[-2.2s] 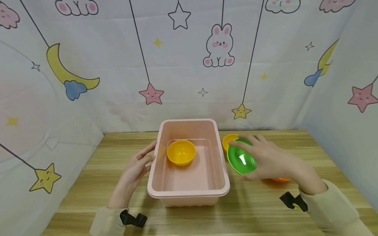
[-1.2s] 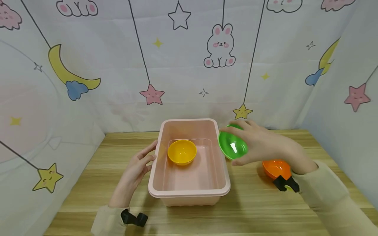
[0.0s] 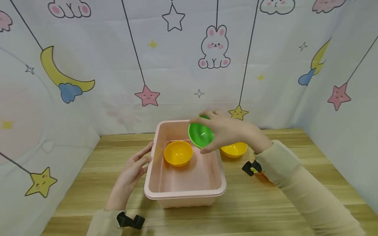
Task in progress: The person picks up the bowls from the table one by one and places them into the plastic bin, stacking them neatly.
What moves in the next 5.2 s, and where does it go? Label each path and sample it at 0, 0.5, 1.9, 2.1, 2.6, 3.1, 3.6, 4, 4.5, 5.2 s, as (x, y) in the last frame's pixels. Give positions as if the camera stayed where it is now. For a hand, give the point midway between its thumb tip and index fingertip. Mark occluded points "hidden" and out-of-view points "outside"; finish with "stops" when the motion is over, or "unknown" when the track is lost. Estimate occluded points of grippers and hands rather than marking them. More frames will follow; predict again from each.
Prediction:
green plastic bowl: (203, 133) (193, 135) (177, 142) (176, 143) (178, 147) (178, 148) (178, 149) (178, 151) stops
right hand: (192, 137) (183, 138) (165, 142) (164, 143) (164, 146) (165, 147) (165, 148) (164, 149) (164, 151) (164, 152)

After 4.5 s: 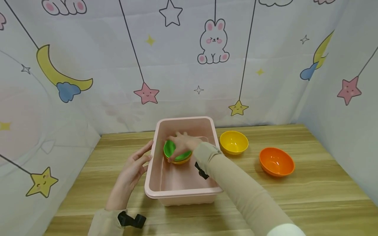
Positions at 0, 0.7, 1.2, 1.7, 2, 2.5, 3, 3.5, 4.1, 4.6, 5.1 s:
right hand: (164, 149) (164, 150) (165, 149) (166, 146) (167, 144) (168, 141) (168, 134) (171, 127) (178, 122) (188, 122) (198, 122)

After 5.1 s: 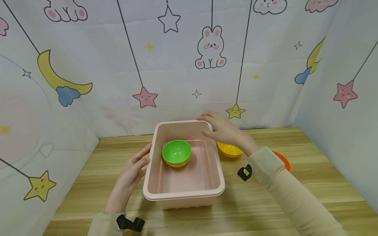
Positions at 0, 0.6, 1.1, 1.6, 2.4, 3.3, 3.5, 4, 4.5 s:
right hand: (196, 125) (204, 128) (208, 129) (212, 132) (214, 137) (217, 143) stops

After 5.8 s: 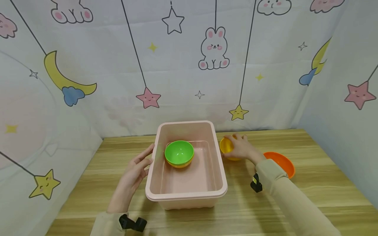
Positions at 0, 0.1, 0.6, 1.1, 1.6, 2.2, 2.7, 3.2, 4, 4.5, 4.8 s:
yellow plastic bowl: (233, 147) (233, 148) (233, 148) (234, 147) (236, 146) (235, 143) (233, 140) (227, 136) (208, 130) (196, 128) (192, 129)
right hand: (220, 145) (220, 145) (220, 145) (221, 145) (222, 144) (221, 142) (220, 139) (214, 136) (195, 131) (183, 128) (179, 129)

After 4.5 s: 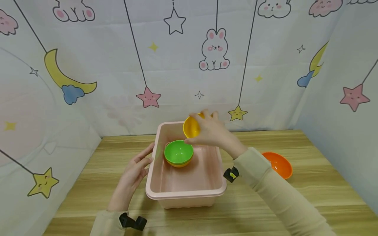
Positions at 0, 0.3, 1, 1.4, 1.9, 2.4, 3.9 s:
yellow plastic bowl: (197, 127) (192, 128) (184, 132) (182, 136) (180, 140) (180, 144) (177, 149)
right hand: (184, 128) (180, 129) (171, 132) (169, 135) (167, 139) (167, 144) (164, 149)

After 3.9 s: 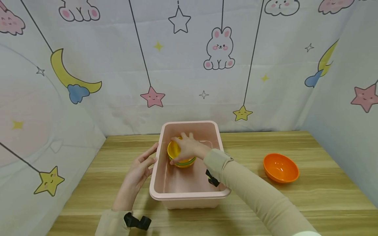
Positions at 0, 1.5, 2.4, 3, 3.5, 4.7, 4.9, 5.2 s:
right hand: (168, 149) (168, 150) (175, 148) (176, 148) (178, 150) (190, 148) (192, 147) (198, 147)

